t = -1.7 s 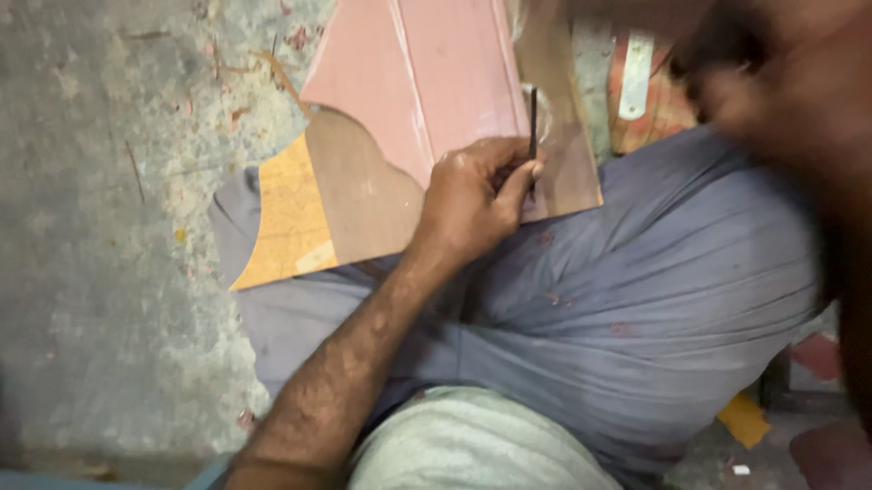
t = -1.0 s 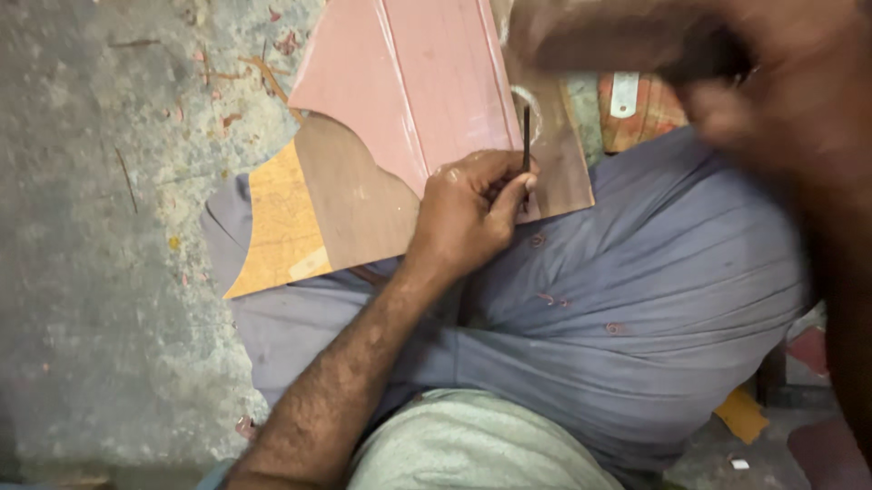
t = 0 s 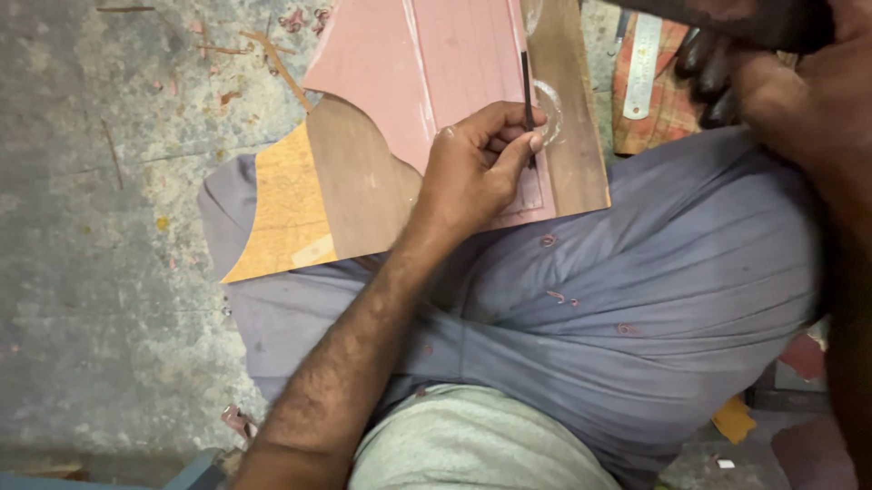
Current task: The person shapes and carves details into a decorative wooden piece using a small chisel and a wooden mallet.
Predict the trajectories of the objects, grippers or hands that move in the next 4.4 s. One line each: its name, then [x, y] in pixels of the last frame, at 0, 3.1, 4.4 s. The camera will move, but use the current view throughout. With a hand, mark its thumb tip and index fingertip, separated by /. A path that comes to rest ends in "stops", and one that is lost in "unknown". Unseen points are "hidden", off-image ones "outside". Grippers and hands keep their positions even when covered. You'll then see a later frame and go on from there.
small thin metal chisel: [527, 103] [544, 143] hidden
dark wooden mallet: [756, 16] hidden [722, 7]
left hand: [539, 136]/[542, 118] [549, 174]/[549, 164] [560, 247]/[550, 231]

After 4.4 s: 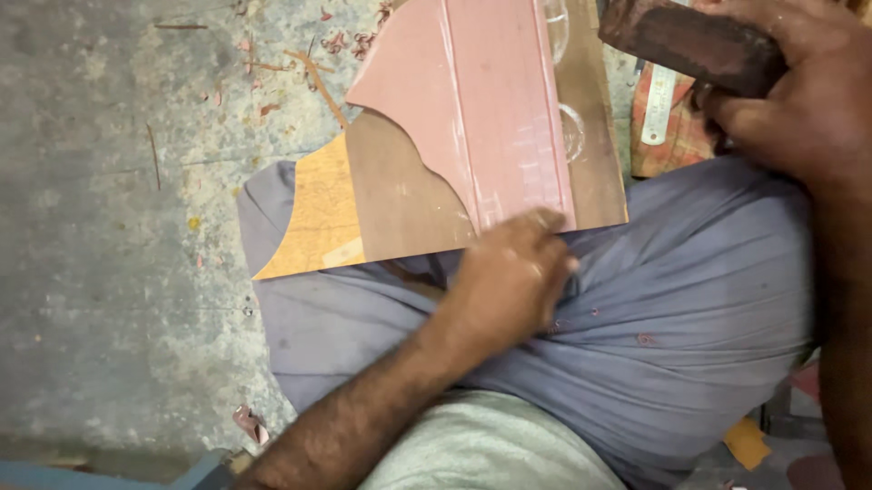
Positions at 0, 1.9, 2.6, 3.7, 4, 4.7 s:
small thin metal chisel: hidden [564, 114] [569, 99] [573, 102] [573, 105] [564, 132]
dark wooden mallet: [722, 49] [631, 34] [651, 18] [699, 15] [681, 29] [642, 56]
left hand: [569, 261]/[560, 245] [564, 142]/[568, 134] [571, 135]/[575, 126] [570, 139]/[576, 131] [570, 142]/[570, 133] [568, 159]/[565, 147]
right hand: [710, 94]/[720, 14] [676, 62]/outside [671, 56]/[688, 18] [659, 43]/[678, 17] unknown

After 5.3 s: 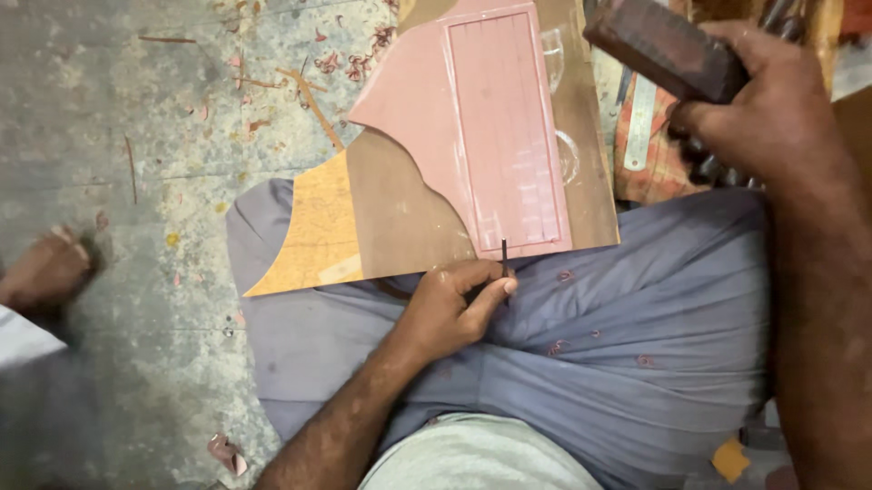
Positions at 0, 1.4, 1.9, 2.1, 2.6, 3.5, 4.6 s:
small thin metal chisel: [504, 268] hidden [451, 281] [349, 126] [313, 38] [293, 38] [293, 45]
dark wooden mallet: [688, 57] [637, 76] [670, 114] [685, 95] [682, 55] hidden hidden
left hand: [508, 283]/[503, 283] [568, 285]/[563, 282] [428, 312]/[429, 311] [343, 162]/[354, 168] [318, 69]/[322, 62] [301, 73]/[308, 70] [304, 81]/[307, 72]
right hand: [679, 113]/[697, 40] [612, 162]/[622, 122] [649, 168]/[671, 124] [672, 149]/[688, 115] [641, 57]/[676, 34] outside [447, 155]/[430, 137]

